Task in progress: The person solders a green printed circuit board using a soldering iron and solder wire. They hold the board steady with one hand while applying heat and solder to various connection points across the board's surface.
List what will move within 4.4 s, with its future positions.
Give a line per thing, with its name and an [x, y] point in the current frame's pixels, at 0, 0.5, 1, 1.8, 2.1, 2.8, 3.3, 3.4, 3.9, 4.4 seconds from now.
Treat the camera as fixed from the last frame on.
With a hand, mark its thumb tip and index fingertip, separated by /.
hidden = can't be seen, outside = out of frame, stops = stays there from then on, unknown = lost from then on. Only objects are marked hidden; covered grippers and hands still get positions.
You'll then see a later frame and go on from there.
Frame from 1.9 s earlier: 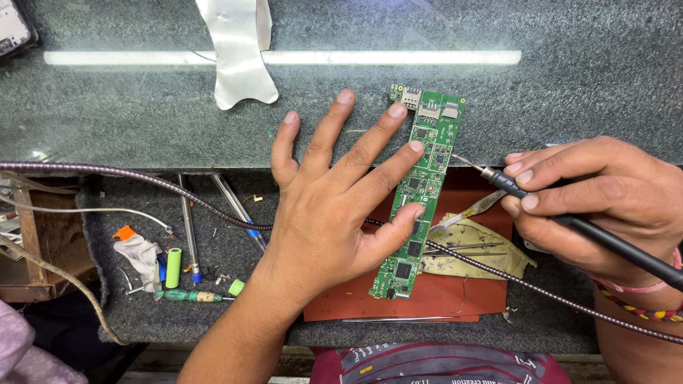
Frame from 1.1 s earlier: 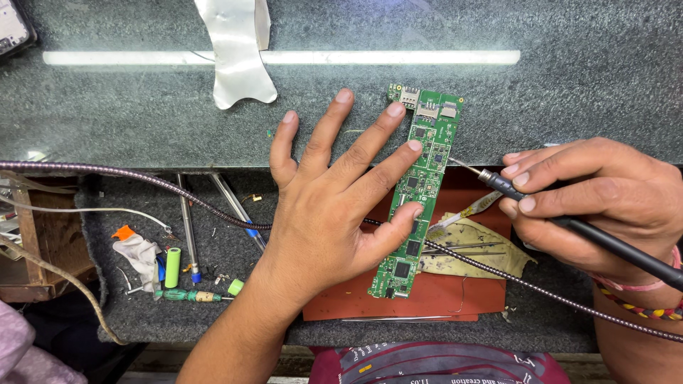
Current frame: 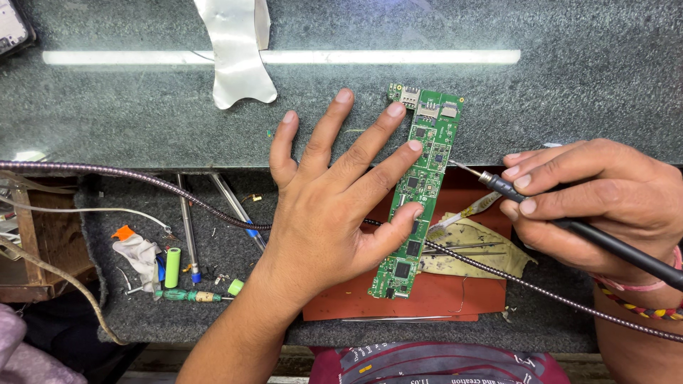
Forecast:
green printed circuit board: [418, 192] [419, 192] [398, 163] [398, 163] [398, 163] [370, 124] [386, 124] [386, 124] [351, 132] [360, 146]
black soldering iron: [570, 224] [568, 226] [561, 235] [553, 232] [551, 233] [554, 238] [548, 237] [549, 237] [565, 230] [561, 235]
left hand: [417, 209]/[415, 152] [416, 208]/[414, 150] [401, 177]/[385, 114] unknown
right hand: [512, 215]/[531, 206] [514, 218]/[534, 213] [507, 232]/[522, 225] [495, 233]/[507, 221] [491, 230]/[503, 219] [498, 237]/[513, 229] [495, 236]/[505, 226] [495, 238]/[505, 226] [508, 215]/[536, 209] [500, 223]/[518, 217]

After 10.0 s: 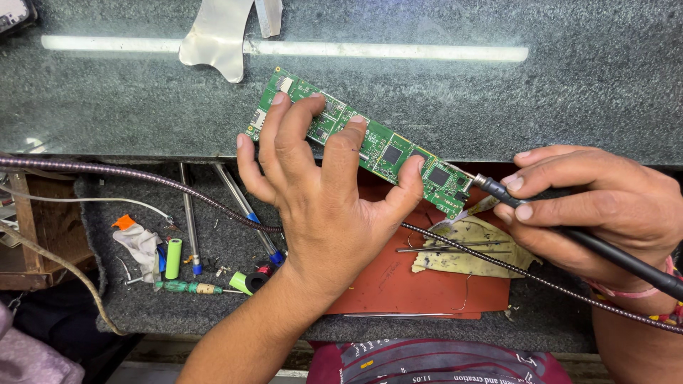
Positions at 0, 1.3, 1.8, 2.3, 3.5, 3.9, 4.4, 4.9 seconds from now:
green printed circuit board: [364, 143] [364, 144] [364, 143] [364, 143] [363, 143] [363, 142] [365, 143] [349, 130]
right hand: [506, 214]/[523, 208] [505, 215]/[522, 208] [507, 213]/[524, 205] [506, 213]/[528, 208] [508, 213]/[527, 206] [508, 215]/[529, 208] [510, 213]/[535, 205] [521, 216]/[551, 209]

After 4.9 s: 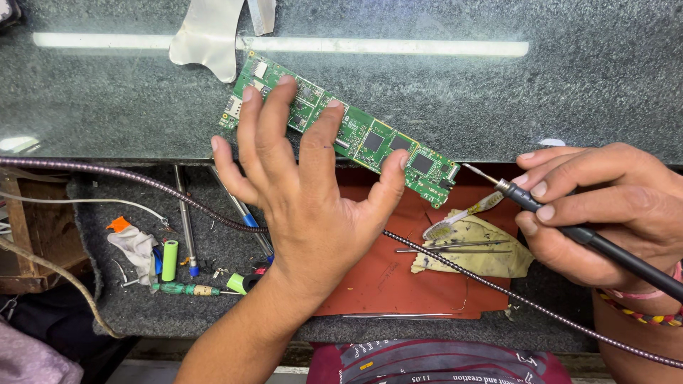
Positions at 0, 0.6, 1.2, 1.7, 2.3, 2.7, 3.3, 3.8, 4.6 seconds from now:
left hand: [399, 152]/[336, 108] [431, 201]/[431, 152] [431, 191]/[428, 148] stops
right hand: [521, 216]/[551, 209] [532, 226]/[558, 219] [522, 234]/[536, 229] [524, 235]/[537, 226] [524, 232]/[539, 224] [523, 233]/[538, 223] stops

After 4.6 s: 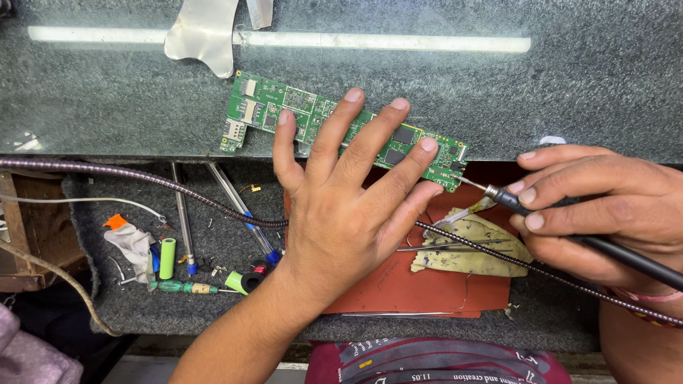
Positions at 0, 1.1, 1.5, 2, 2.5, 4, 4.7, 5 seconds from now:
left hand: [435, 191]/[432, 148] [435, 191]/[429, 150] [436, 191]/[429, 150] [434, 191]/[429, 149] [435, 191]/[428, 149] [435, 191]/[427, 149] [439, 191]/[417, 132] [438, 192]/[415, 135]
right hand: [522, 232]/[537, 221] [519, 230]/[534, 221] [517, 230]/[532, 222] [516, 231]/[530, 222] [516, 230]/[529, 220] [512, 226]/[528, 216] [508, 228]/[522, 216] [505, 228]/[521, 216]

